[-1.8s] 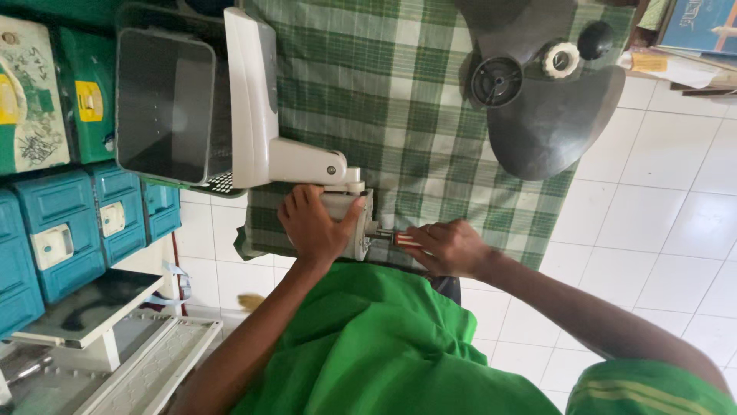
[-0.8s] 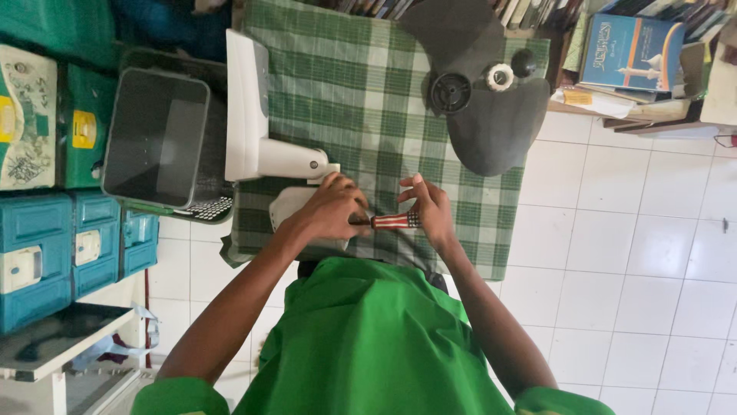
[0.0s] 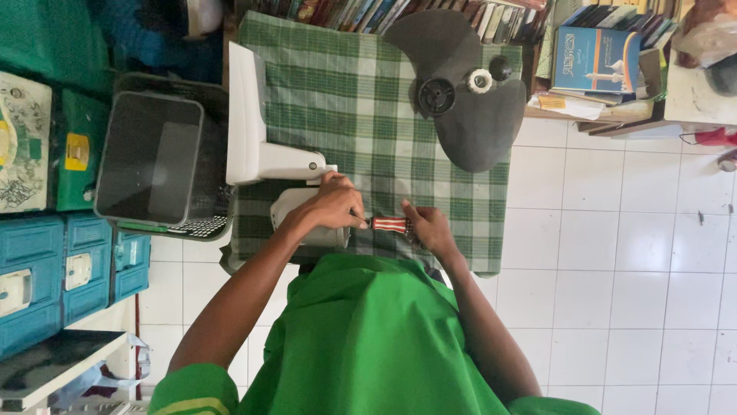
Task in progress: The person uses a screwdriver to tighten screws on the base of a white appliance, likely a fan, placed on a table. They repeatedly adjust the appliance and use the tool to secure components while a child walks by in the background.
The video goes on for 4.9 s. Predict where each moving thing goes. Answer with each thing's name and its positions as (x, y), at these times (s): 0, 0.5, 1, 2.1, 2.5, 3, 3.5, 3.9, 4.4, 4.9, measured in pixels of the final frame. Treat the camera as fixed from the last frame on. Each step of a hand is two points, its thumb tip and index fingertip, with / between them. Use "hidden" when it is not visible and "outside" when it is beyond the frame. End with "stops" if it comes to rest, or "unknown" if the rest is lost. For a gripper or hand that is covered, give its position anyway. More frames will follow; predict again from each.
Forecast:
right hand: (405, 201)/(409, 228) (414, 198)/(408, 219) (409, 211)/(404, 214) (420, 194)/(407, 211) (417, 208)/(408, 211) (415, 217)/(409, 204) (414, 201)/(410, 201) (412, 209)/(411, 212) (417, 204)/(412, 207) (406, 216)/(409, 213)

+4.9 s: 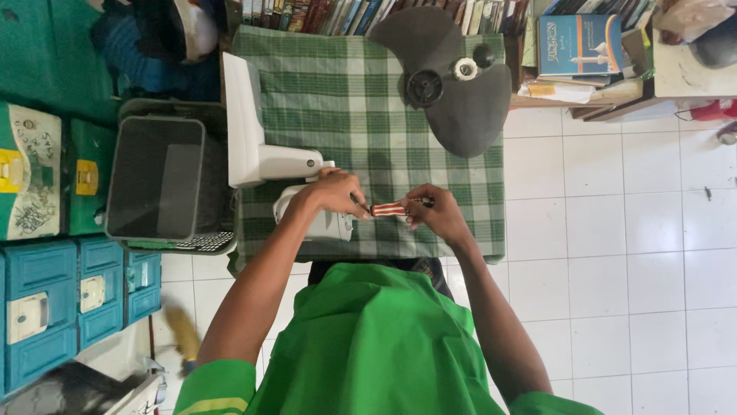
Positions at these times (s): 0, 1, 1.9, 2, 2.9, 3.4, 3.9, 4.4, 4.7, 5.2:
right hand: (405, 204)/(408, 201) (410, 195)/(408, 199) (406, 218)/(409, 201) (405, 218)/(408, 200) (399, 209)/(400, 197) (413, 193)/(405, 207) (406, 209)/(406, 197) (411, 194)/(407, 192) (416, 191)/(407, 207) (413, 199)/(408, 199)

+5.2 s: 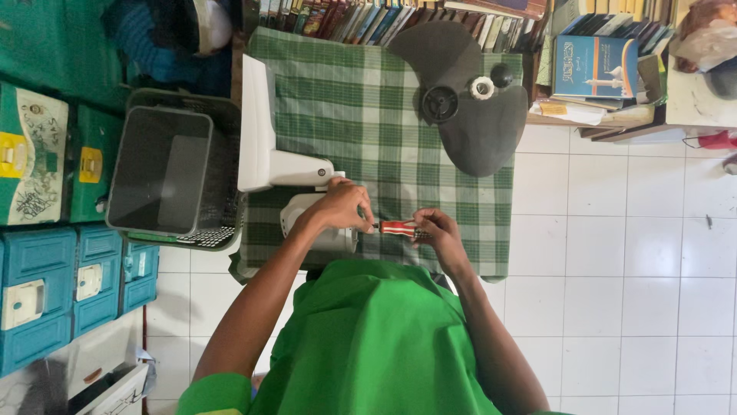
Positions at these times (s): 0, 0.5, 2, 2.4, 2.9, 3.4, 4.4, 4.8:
screwdriver with stars-and-stripes handle: (393, 228) (393, 228) (410, 221) (421, 219) stops
left hand: (368, 235)/(368, 225) (370, 236)/(368, 226) (376, 208)/(376, 189) (325, 197)/(325, 188) stops
right hand: (421, 218)/(416, 217) (420, 214)/(415, 214) (420, 238)/(422, 222) (427, 228)/(428, 215) (362, 238)/(357, 226) (359, 237)/(354, 230) stops

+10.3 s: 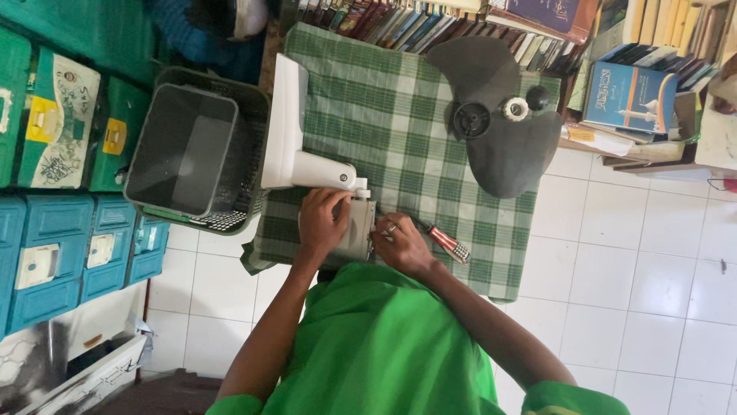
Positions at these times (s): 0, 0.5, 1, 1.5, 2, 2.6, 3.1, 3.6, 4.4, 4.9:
left hand: (348, 201)/(348, 192) (349, 200)/(349, 194) (349, 202)/(349, 194) (349, 200)/(349, 193) (349, 201)/(350, 194) (348, 200)/(350, 194) (349, 201)/(349, 195) (350, 200)/(349, 193) (348, 201)/(349, 195) (378, 265)/(372, 201)

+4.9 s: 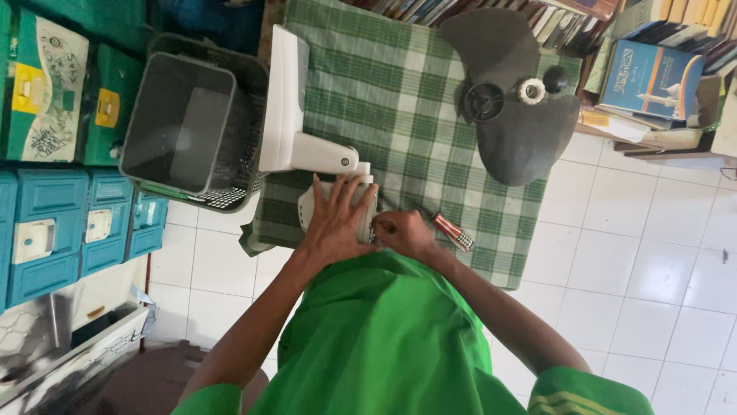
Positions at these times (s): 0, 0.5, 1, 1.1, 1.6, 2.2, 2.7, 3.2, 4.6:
screwdriver with stars-and-stripes handle: (444, 225) (444, 225) (444, 225) (444, 225) (444, 225) (444, 225) (441, 225) (406, 229) (402, 227)
left hand: (378, 251)/(373, 186) (373, 252)/(373, 186) (374, 250)/(375, 186) (372, 250)/(375, 186) (374, 249)/(376, 187) (376, 250)/(375, 187) (383, 248)/(383, 201) stops
right hand: (378, 232)/(374, 224) (377, 232)/(376, 225) (379, 222)/(374, 227) (379, 221)/(375, 226) (378, 231)/(376, 229) (383, 230)/(382, 217) (433, 216)/(434, 205) (394, 233)/(388, 221) (388, 231)/(393, 231)

